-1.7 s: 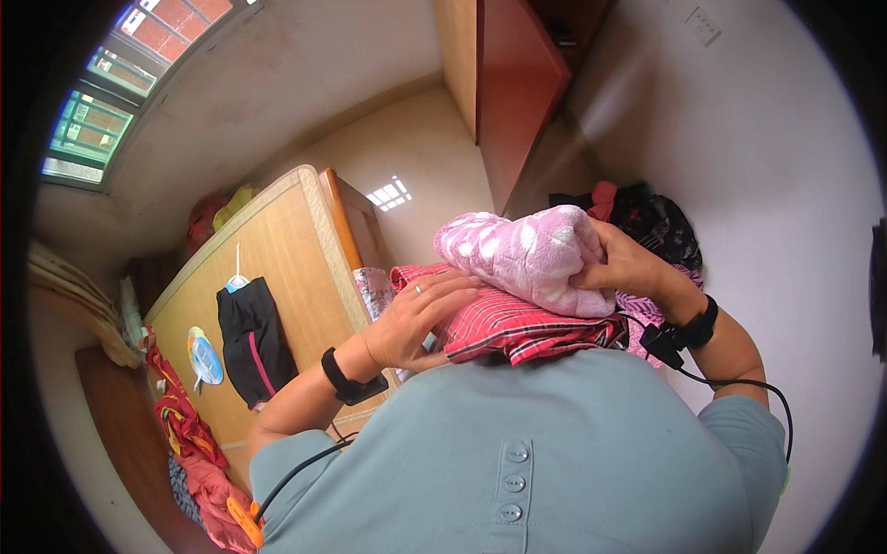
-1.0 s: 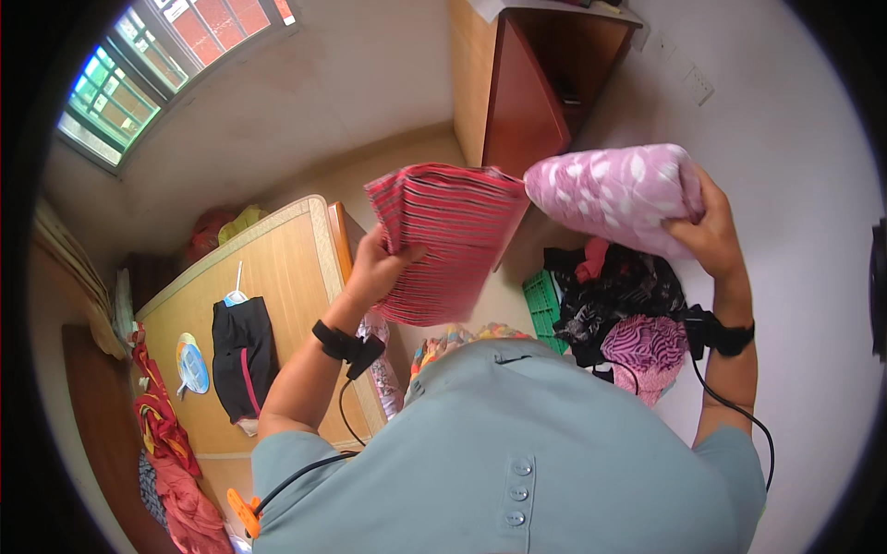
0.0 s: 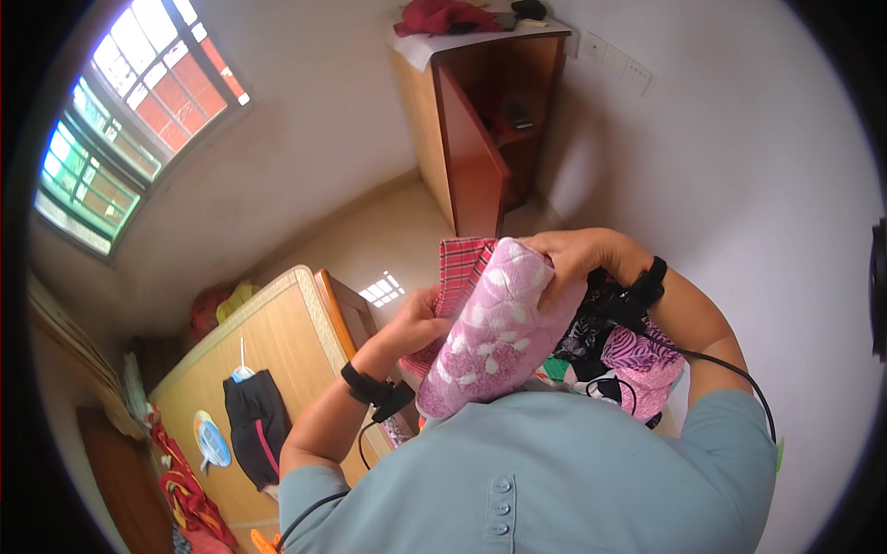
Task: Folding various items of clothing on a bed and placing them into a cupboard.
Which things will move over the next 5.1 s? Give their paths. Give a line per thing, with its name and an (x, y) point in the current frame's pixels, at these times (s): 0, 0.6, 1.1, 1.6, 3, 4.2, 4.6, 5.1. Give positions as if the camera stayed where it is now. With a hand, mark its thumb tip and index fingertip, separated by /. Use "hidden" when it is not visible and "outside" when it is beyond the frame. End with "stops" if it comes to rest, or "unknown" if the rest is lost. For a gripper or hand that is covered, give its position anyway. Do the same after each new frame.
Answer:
pink floral towel: (499, 327) (622, 303) (628, 245) (575, 208) (562, 169) hidden hidden hidden
folded red plaid cloth: (462, 271) (588, 257) (610, 219) (571, 193) (547, 154) hidden hidden hidden
reddish-brown cupboard door: (474, 159) (474, 159) (474, 159) (474, 159) (466, 145) (455, 153) (455, 161) (455, 169)
left hand: (465, 323)/(476, 294) (539, 301)/(540, 281) (447, 298)/(435, 277) (452, 247)/(444, 209) (502, 190)/(500, 168) (493, 203)/(472, 185) (498, 207)/(479, 194) (501, 207)/(481, 198)
right hand: (548, 317)/(501, 275) (627, 320)/(619, 287) (635, 264)/(641, 244) (593, 235)/(592, 214) (574, 183)/(570, 171) (501, 84)/(501, 80) (495, 102)/(494, 99) (501, 132)/(501, 129)

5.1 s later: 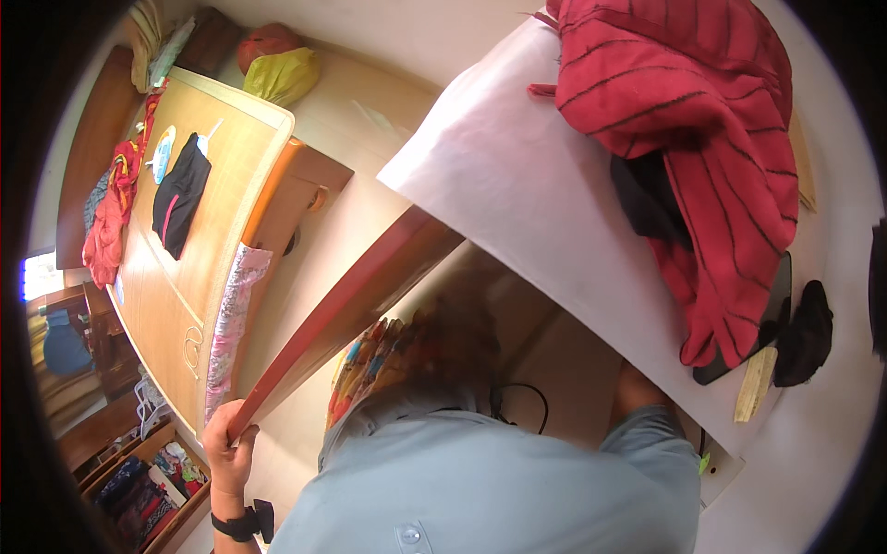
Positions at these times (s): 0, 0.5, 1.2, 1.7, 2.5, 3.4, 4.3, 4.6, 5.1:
reddish-brown cupboard door: (349, 307) (352, 301) (337, 319) (330, 323) (367, 301) (392, 276) (365, 290) (359, 296) (359, 294)
left hand: (251, 432)/(246, 411) (252, 430)/(249, 413) (251, 430)/(248, 416) (249, 432)/(247, 427) (259, 429)/(258, 396) (257, 438)/(265, 417) (252, 442)/(254, 412) stops
right hand: (596, 260)/(605, 255) (587, 270)/(596, 264) (578, 262)/(587, 258) (570, 262)/(579, 257) (569, 248)/(582, 240) (503, 397)/(523, 363) (554, 259)/(557, 251) (540, 245)/(537, 238) (535, 238)/(529, 231)

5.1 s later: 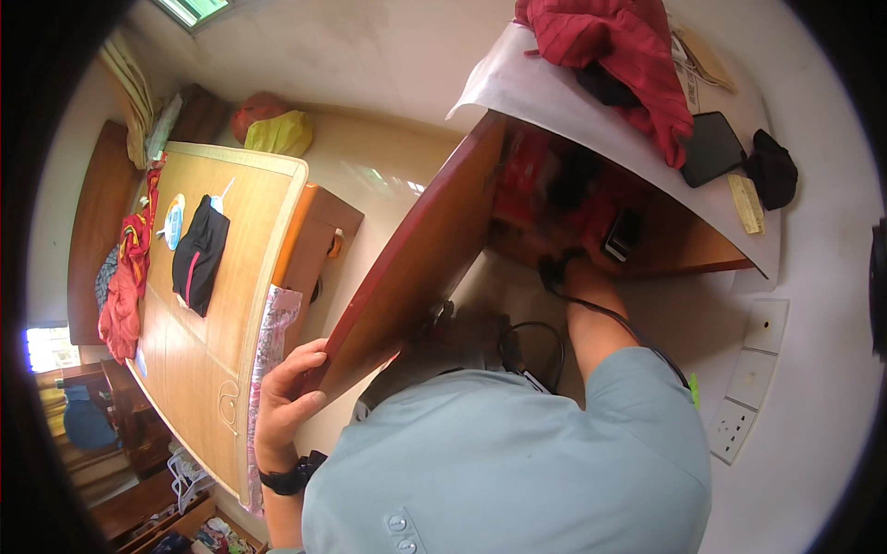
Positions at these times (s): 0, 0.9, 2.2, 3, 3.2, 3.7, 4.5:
reddish-brown cupboard door: (413, 260) (412, 261) (401, 267) (396, 285) stops
black sock-like cloth: (571, 177) (571, 177) (576, 200) (531, 234) (522, 225) (523, 222) (567, 251)
right hand: (544, 212)/(536, 212) (524, 198)/(512, 191) (571, 242)/(576, 234) (541, 272)/(545, 271) (534, 265)/(537, 269) (540, 263)/(540, 269) (567, 313)/(575, 300)

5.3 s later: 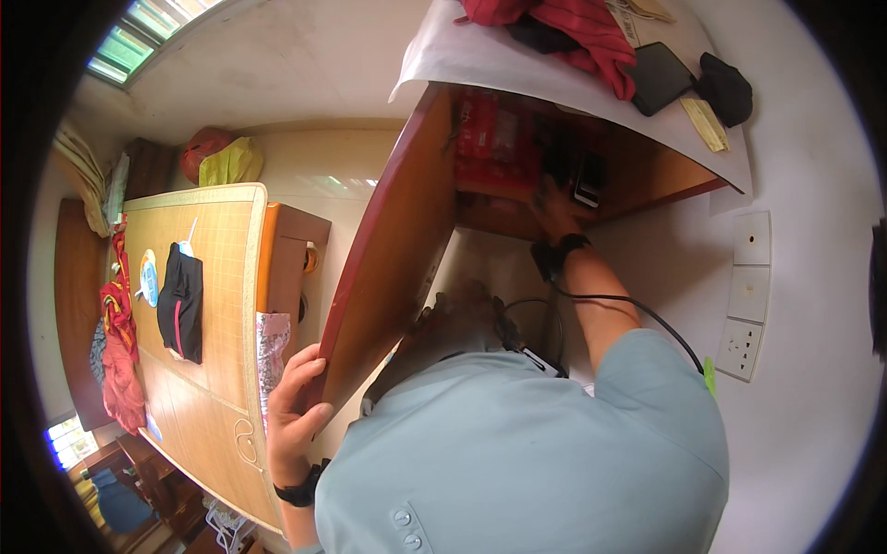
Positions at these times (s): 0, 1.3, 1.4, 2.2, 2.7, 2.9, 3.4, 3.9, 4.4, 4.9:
reddish-brown cupboard door: (392, 249) (382, 252) (382, 252) (385, 248) (380, 251) (386, 247) (387, 245) (386, 246) (388, 244) (381, 267)
black sock-like cloth: (559, 161) hidden hidden hidden (554, 151) (554, 151) (554, 151) (559, 154) (538, 132) (533, 153)
right hand: (541, 191)/(533, 184) (504, 150)/(503, 143) (503, 151)/(502, 144) (499, 163)/(500, 156) (528, 208)/(534, 197) (538, 207)/(547, 194) (557, 224)/(569, 219) (531, 187)/(530, 185) (497, 152)/(492, 151) (480, 240)/(476, 223)

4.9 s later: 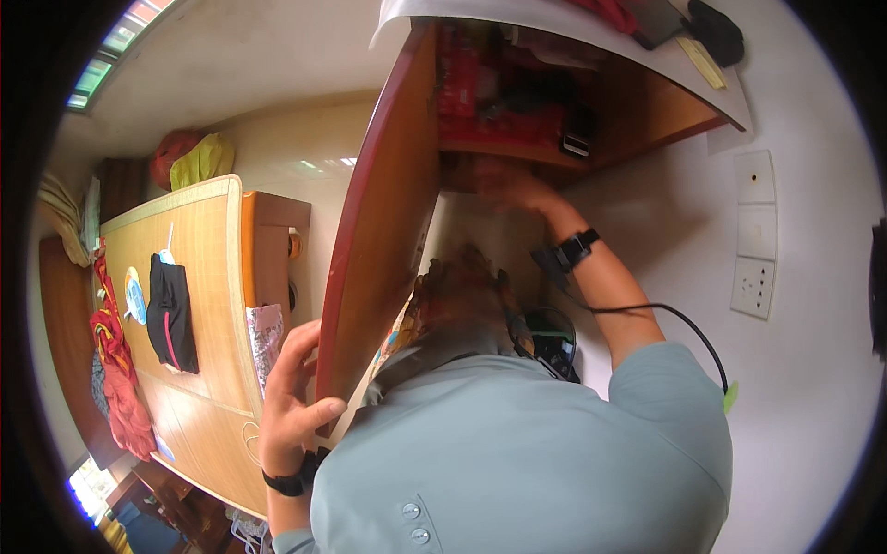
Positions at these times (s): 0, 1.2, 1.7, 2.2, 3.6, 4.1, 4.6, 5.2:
reddish-brown cupboard door: (383, 222) (407, 172) (414, 166) (413, 178) (557, 137) (556, 130) (555, 123) (546, 142)
left hand: (343, 407)/(330, 326) (315, 384)/(331, 351) (322, 377)/(329, 352) (337, 385)/(344, 355) (292, 348)/(287, 337) (340, 417)/(341, 420) (312, 378)/(309, 371) (303, 375)/(302, 369)
right hand: (481, 194)/(475, 177) (356, 395)/(310, 361) (350, 414)/(320, 359) (329, 423)/(337, 372) (679, 187)/(700, 177) (685, 140)/(702, 135) (675, 153)/(702, 148) (660, 183)/(690, 181)

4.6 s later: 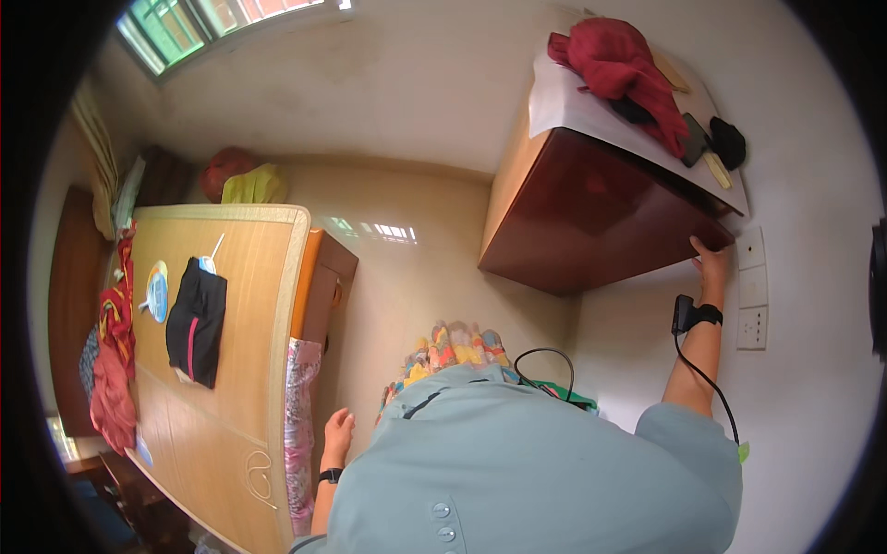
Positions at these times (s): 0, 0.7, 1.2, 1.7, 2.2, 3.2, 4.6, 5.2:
reddish-brown cupboard door: (593, 215) (585, 231) (592, 230) (588, 253) (562, 274) (503, 267) stops
red garment with thin black stripes: (618, 72) (618, 72) (618, 72) (618, 72) (618, 72) (599, 54) (244, 482) (252, 468)
left hand: (353, 417)/(349, 410) (336, 415)/(334, 409) (352, 434)/(350, 433) (343, 398)/(340, 393) (330, 418)/(326, 413) (348, 447)/(345, 445) (197, 477)/(211, 487) (216, 523)/(225, 512)
right hand: (693, 239)/(712, 234) (682, 263)/(703, 260) (688, 252)/(708, 243) (675, 328)/(686, 321) (600, 391)/(613, 372) (618, 77)/(631, 62) (198, 395)/(210, 391) (218, 427)/(216, 434)

